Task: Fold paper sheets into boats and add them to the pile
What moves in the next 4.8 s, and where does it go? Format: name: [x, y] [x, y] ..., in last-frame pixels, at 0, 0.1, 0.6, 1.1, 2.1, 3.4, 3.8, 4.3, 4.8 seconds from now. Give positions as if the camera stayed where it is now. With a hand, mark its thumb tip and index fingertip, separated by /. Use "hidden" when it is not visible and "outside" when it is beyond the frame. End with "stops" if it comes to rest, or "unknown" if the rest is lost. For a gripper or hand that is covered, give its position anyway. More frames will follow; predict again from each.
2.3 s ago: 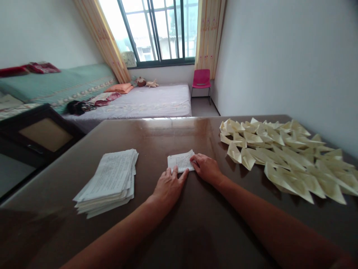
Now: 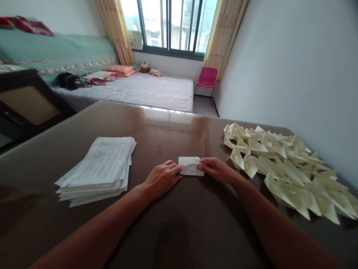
folded white printed paper sheet: [191, 166] [191, 165] [189, 164] [189, 164] [190, 164] [185, 161] [186, 159] stops
left hand: [182, 176]/[185, 170] [181, 174]/[183, 158] [180, 173]/[185, 167] [183, 177]/[186, 172] [183, 175]/[178, 172] [181, 171]/[186, 162] [178, 172]/[186, 169] stops
right hand: [199, 166]/[200, 172] [197, 163]/[199, 167] [195, 160]/[196, 158] [194, 161]/[195, 155] [196, 168]/[199, 158] [188, 179]/[185, 168] [193, 173]/[190, 172] [194, 164]/[196, 166] [193, 163]/[197, 166]

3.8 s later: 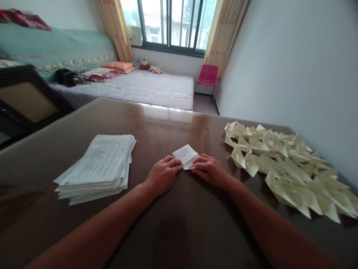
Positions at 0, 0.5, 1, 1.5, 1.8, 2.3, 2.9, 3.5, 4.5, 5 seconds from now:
left hand: [179, 170]/[187, 168] [180, 171]/[184, 168] [181, 173]/[186, 167] [181, 173]/[186, 167] [180, 173]/[186, 167] [179, 172]/[184, 158] [176, 178]/[181, 174] [181, 175]/[179, 178] [179, 166]/[176, 164] [179, 166]/[181, 159]
right hand: [194, 171]/[191, 171] [194, 162]/[197, 165] [194, 162]/[197, 164] [192, 173]/[187, 165] [202, 172]/[200, 173] [198, 164]/[193, 161] [193, 165]/[186, 159] [194, 176]/[188, 167] [188, 170]/[192, 171] [188, 170]/[191, 172]

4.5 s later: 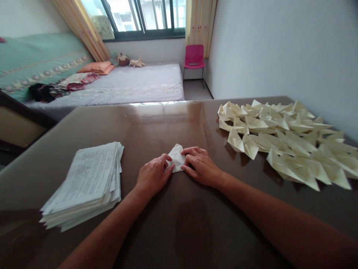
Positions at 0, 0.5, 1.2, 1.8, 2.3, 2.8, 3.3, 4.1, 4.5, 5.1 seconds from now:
folded white printed paper sheet: [176, 158] [177, 158] [177, 157] [177, 157] [178, 159] [180, 161] [184, 163] [191, 171] [191, 173] [183, 160]
left hand: [172, 165]/[170, 163] [173, 165]/[174, 156] [175, 175]/[183, 165] [174, 176]/[183, 166] [170, 168]/[179, 162] [177, 172]/[180, 164] [177, 172]/[180, 159] [183, 181]/[187, 177] [179, 178]/[185, 173] [180, 176]/[181, 167]
right hand: [183, 167]/[187, 168] [182, 167]/[187, 168] [189, 176]/[180, 165] [190, 174]/[187, 172] [189, 159]/[184, 154] [187, 168]/[186, 159] [184, 169]/[183, 147] [188, 156]/[191, 157] [192, 158]/[194, 160] [191, 161]/[188, 156]

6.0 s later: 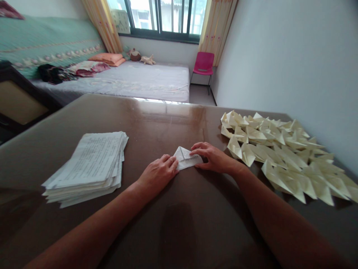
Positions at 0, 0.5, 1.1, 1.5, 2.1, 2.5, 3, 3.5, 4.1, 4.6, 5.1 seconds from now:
left hand: [177, 171]/[178, 162] [178, 169]/[181, 161] [175, 168]/[178, 164] [177, 167]/[179, 161] [179, 170]/[180, 161] [179, 165]/[182, 157] [176, 164]/[180, 158] [172, 165]/[175, 164] [172, 157]/[174, 151] [175, 167]/[185, 159] [171, 166]/[176, 161]
right hand: [198, 165]/[190, 157] [188, 168]/[185, 160] [188, 164]/[187, 165] [185, 167]/[184, 167] [193, 161]/[193, 162] [191, 161]/[191, 161] [186, 164]/[184, 154] [195, 158]/[190, 159] [192, 152]/[196, 155] [192, 153]/[192, 150] [198, 164]/[192, 156]

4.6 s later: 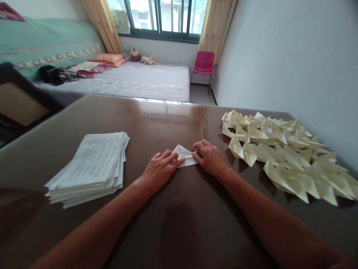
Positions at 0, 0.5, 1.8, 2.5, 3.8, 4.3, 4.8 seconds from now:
left hand: [177, 167]/[187, 159] [173, 166]/[178, 162] [176, 169]/[180, 165] [178, 169]/[181, 166] [174, 154]/[173, 156] [170, 156]/[174, 149] [174, 165]/[177, 166]
right hand: [194, 153]/[194, 150] [200, 164]/[193, 156] [190, 161]/[193, 158] [189, 160]/[192, 159] [194, 156]/[187, 152] [187, 165]/[181, 159] [193, 163]/[188, 165]

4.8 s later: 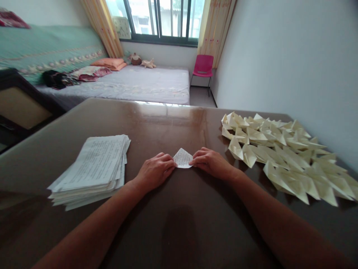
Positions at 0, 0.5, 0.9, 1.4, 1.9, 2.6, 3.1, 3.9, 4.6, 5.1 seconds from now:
left hand: [175, 167]/[177, 168] [172, 160]/[174, 158] [172, 161]/[178, 154] [178, 170]/[187, 163] [179, 167]/[181, 165] [183, 165]/[187, 156] [181, 169]/[180, 169] [182, 166]/[186, 157] [180, 161]/[184, 150] [181, 166]/[177, 157]
right hand: [193, 165]/[189, 167] [197, 156]/[196, 156] [196, 157]/[197, 158] [195, 167]/[189, 162] [195, 161]/[199, 156] [192, 165]/[192, 158] [192, 170]/[197, 164] [192, 163]/[191, 164] [190, 161]/[190, 160] [187, 162]/[188, 160]

